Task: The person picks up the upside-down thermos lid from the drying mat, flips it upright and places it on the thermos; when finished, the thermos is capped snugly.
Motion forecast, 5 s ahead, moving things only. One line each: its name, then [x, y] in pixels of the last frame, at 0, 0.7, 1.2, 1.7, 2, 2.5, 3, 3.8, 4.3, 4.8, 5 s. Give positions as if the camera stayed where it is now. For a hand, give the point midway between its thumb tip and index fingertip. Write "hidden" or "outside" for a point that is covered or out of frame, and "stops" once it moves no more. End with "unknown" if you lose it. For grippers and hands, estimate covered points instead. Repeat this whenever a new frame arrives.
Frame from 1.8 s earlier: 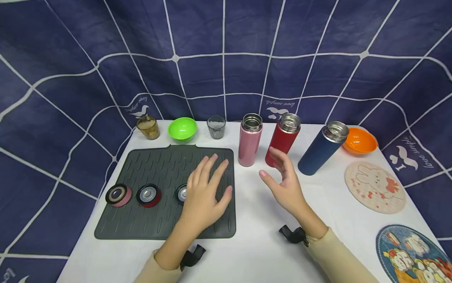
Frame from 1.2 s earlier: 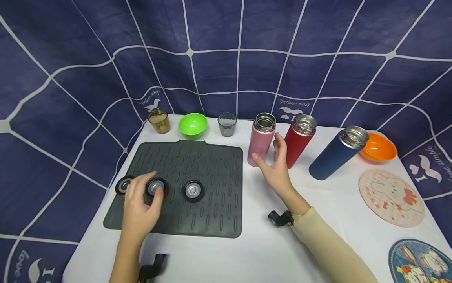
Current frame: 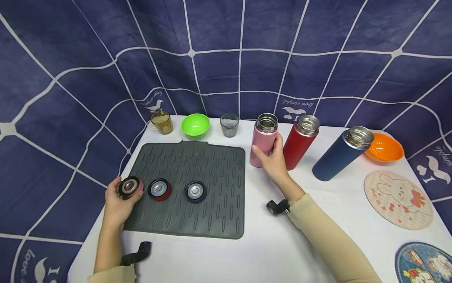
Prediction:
pink thermos lid: [131, 187] [134, 179] [167, 161] [205, 143] [218, 134] [232, 119] [257, 118] [264, 121] stops
left hand: [122, 187] [129, 179] [166, 159] [204, 141] [218, 133] [240, 118] [264, 116] stops

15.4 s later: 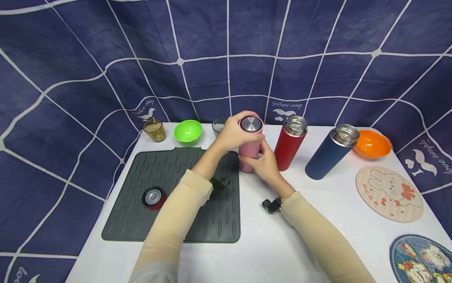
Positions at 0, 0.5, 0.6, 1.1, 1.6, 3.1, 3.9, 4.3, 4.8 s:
left hand: [259, 126] [257, 125] [257, 126] [258, 126] [257, 123] [145, 198] [150, 198] [147, 194] [147, 194]
right hand: [244, 147] [244, 148] [244, 148] [244, 147] [251, 154] [178, 200] [155, 196] [157, 195] [160, 193]

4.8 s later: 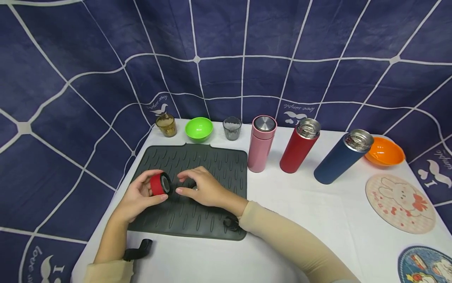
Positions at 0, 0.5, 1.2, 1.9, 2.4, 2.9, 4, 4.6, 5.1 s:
red thermos lid: [160, 184] [172, 185] [180, 182] [235, 173] [287, 177] [311, 146] [313, 133] stops
left hand: [159, 187] [169, 186] [179, 183] [236, 175] [291, 179] [314, 144] [316, 128] stops
right hand: [172, 186] [174, 185] [219, 182] [309, 159] [300, 149] unknown

